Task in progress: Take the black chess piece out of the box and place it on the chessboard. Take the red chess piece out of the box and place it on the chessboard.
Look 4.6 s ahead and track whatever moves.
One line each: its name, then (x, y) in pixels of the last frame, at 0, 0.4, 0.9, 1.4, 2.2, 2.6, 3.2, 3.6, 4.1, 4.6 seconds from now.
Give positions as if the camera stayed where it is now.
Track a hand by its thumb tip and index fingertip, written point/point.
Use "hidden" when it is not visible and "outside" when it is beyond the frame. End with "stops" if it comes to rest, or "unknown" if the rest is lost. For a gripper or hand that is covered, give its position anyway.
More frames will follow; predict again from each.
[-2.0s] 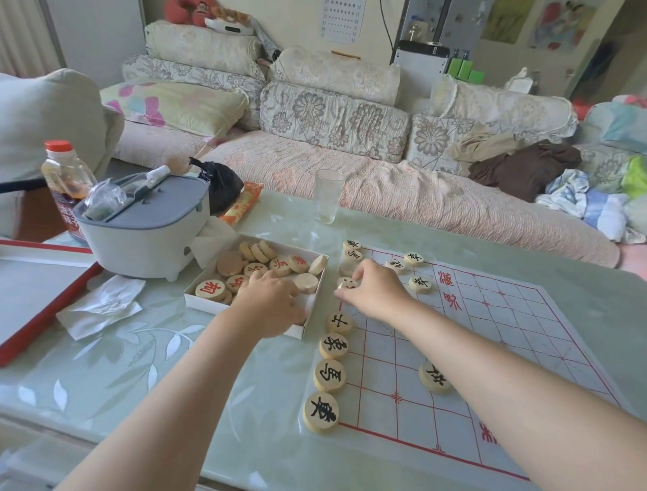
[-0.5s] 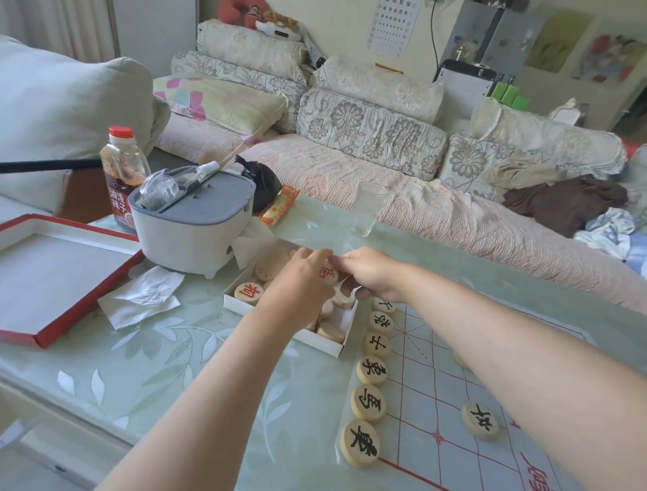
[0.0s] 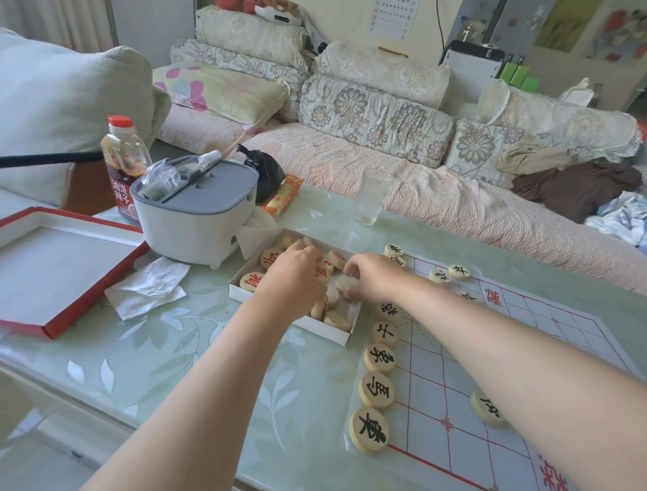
red horse chess piece (馬): (319, 271) (336, 272) (420, 311) (513, 366) (532, 412) (536, 416) (622, 458) outside outside hidden
red elephant chess piece (相): (347, 285) (371, 263) (488, 339) (616, 387) outside outside outside stops
left hand: (325, 279)/(321, 248) (342, 277)/(339, 249) (446, 326)/(448, 291) (574, 395)/(567, 355) (607, 443)/(594, 402) (606, 457)/(596, 420) outside outside outside (598, 412)/(588, 393)
right hand: (343, 297)/(344, 271) (363, 273)/(360, 253) (490, 371)/(477, 324) (596, 389)/(603, 386) outside outside outside outside outside outside

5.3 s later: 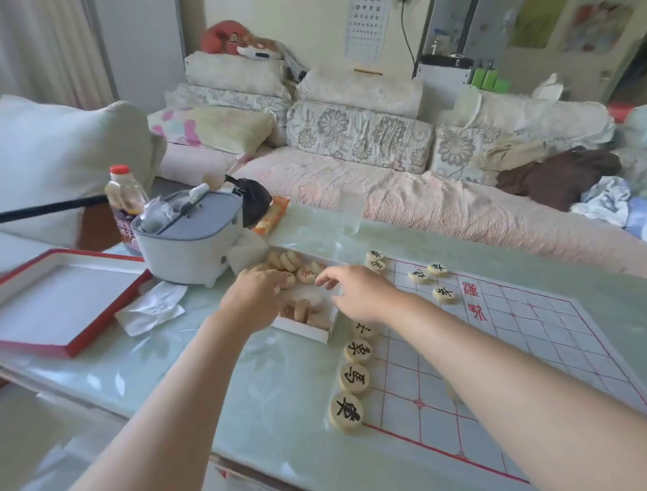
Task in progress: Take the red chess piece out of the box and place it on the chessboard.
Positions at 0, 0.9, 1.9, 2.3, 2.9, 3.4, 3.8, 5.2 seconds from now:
red chariot chess piece (車): hidden (290, 288) (333, 272) (441, 302) (531, 327) (527, 321) (540, 306) hidden
red horse chess piece (馬): hidden hidden (363, 282) (490, 312) (571, 343) (609, 317) (585, 312) hidden
left hand: (285, 291)/(288, 283) (284, 276)/(291, 272) (328, 264)/(343, 251) (439, 295)/(460, 287) (537, 313)/(555, 316) (538, 308)/(542, 307) (550, 296)/(554, 293) (554, 297)/(544, 284)
right hand: (332, 294)/(315, 281) (300, 282)/(299, 272) (366, 283)/(359, 270) (498, 318)/(488, 303) (571, 359)/(565, 332) (605, 318)/(620, 314) (593, 303)/(593, 309) (554, 279)/(547, 278)

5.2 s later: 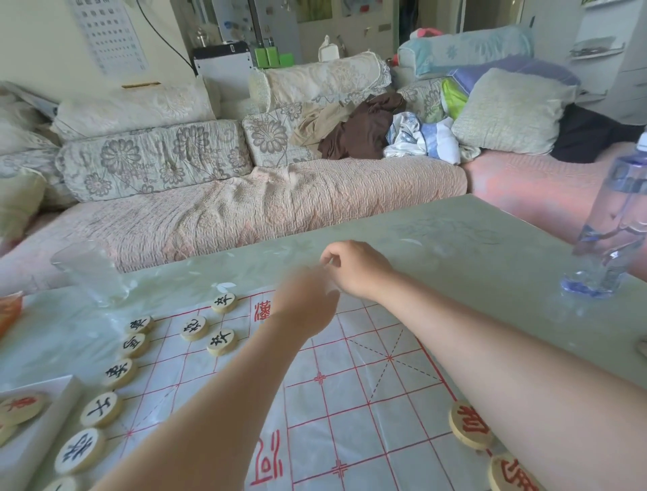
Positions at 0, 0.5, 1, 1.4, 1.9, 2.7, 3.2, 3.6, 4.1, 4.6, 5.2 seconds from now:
red soldier chess piece (兵): hidden hidden outside outside outside outside (151, 374) (300, 337) (290, 282) (293, 285) (297, 288)
red chariot chess piece (車): (18, 407) (18, 407) (18, 407) (2, 413) outside outside (32, 440) (164, 435) (164, 398) (158, 399) (191, 434)
left hand: (335, 285)/(327, 271) (72, 380)/(80, 364) outside outside outside outside (37, 458)/(36, 404) (172, 449)/(170, 395) (172, 403)/(169, 365) (172, 413)/(167, 368) (202, 453)/(192, 404)
right hand: (326, 264)/(321, 265) (137, 351)/(127, 355) outside outside outside outside (102, 404)/(131, 376) (283, 354)/(294, 338) (279, 287)/(289, 280) (257, 300)/(256, 299) (214, 424)/(217, 396)

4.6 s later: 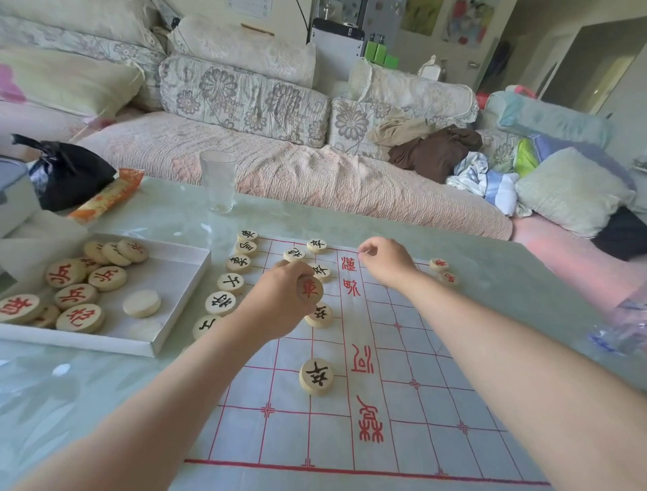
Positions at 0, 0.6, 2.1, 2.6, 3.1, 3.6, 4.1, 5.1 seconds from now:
red chariot chess piece (車): (308, 289) (371, 309) outside stops
black cannon chess piece (炮): (142, 303) (142, 303) (142, 303) (142, 303) (142, 303) (140, 298) (155, 293) (280, 357)
red cannon chess piece (炮): (80, 318) (80, 318) (80, 318) (80, 318) hidden hidden hidden (228, 298)
left hand: (313, 302)/(312, 271) (386, 323)/(369, 295) (466, 455)/(463, 414) (319, 342)/(320, 319) (85, 305)/(98, 297) (84, 312)/(99, 309) (83, 313)/(82, 310) (218, 294)/(236, 282)
right hand: (364, 253)/(360, 253) (376, 313)/(376, 298) (554, 452)/(567, 472) (339, 352)/(337, 347) (167, 296)/(147, 279) (118, 295)/(128, 284) (157, 307)/(144, 274) (270, 373)/(268, 344)

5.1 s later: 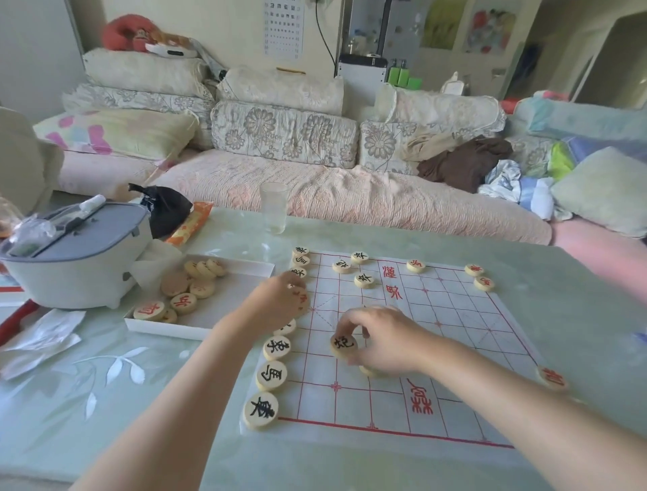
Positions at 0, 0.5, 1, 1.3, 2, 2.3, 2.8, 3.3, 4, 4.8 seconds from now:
black cannon chess piece (炮): (344, 344) (339, 386) stops
red cannon chess piece (炮): (300, 299) (328, 315) (389, 317) (424, 327) (515, 407) stops
red soldier chess piece (兵): (183, 302) (183, 302) (183, 302) (183, 302) (183, 302) (183, 302) (183, 302) (183, 302) (204, 307) (283, 282)
red elephant chess piece (相): (150, 311) (150, 311) (150, 311) (150, 311) (150, 311) (150, 311) (150, 311) (154, 310) (160, 308) (251, 276)
left hand: (293, 296)/(305, 287) (323, 312)/(327, 303) (378, 321)/(372, 316) (411, 330)/(404, 325) (465, 421)/(456, 379) (460, 400)/(454, 366) (332, 311)/(328, 299) (150, 304)/(156, 288) (154, 301)/(156, 298) (258, 277)/(254, 269)
right hand: (339, 354)/(335, 332) (338, 373)/(340, 357) (372, 337)/(377, 318) (416, 337)/(422, 311) (516, 422)/(524, 407) (494, 387)/(503, 386) (354, 321)/(351, 315) (223, 304)/(210, 293) (192, 308)/(199, 295) (268, 286)/(272, 269)

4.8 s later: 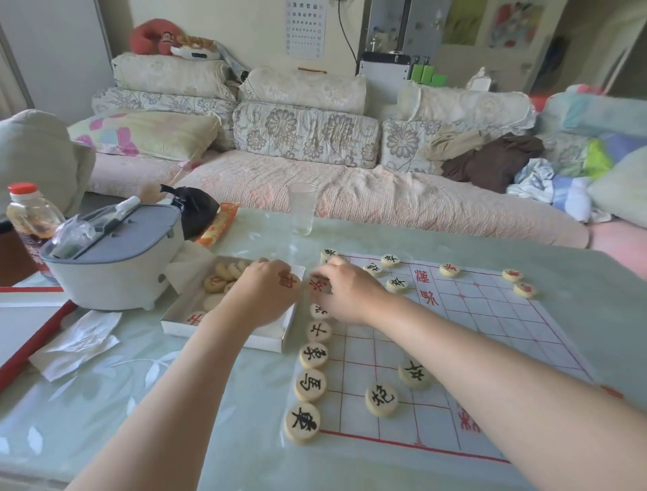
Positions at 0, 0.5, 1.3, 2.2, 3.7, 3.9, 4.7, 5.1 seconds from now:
red soldier chess piece (兵): (320, 285) (465, 306) (466, 294) stops
red elephant chess piece (相): (288, 279) (425, 298) (455, 301) (510, 305) (559, 305) (559, 305) hidden hidden
red soldier chess piece (兵): (238, 289) (238, 289) (238, 289) (238, 289) (238, 289) (238, 289) (247, 290) (252, 291)
left hand: (297, 281)/(291, 272) (433, 310)/(430, 286) (459, 314)/(456, 287) (500, 302)/(488, 298) (473, 297)/(471, 291) (404, 289)/(403, 283) (224, 297)/(227, 283) (236, 299)/(227, 295)
right hand: (307, 290)/(309, 272) (458, 309)/(463, 298) (472, 277)/(470, 283) (504, 320)/(501, 296) (479, 276)/(476, 278) (427, 281)/(424, 281) (241, 291)/(224, 279) (239, 297)/(239, 288)

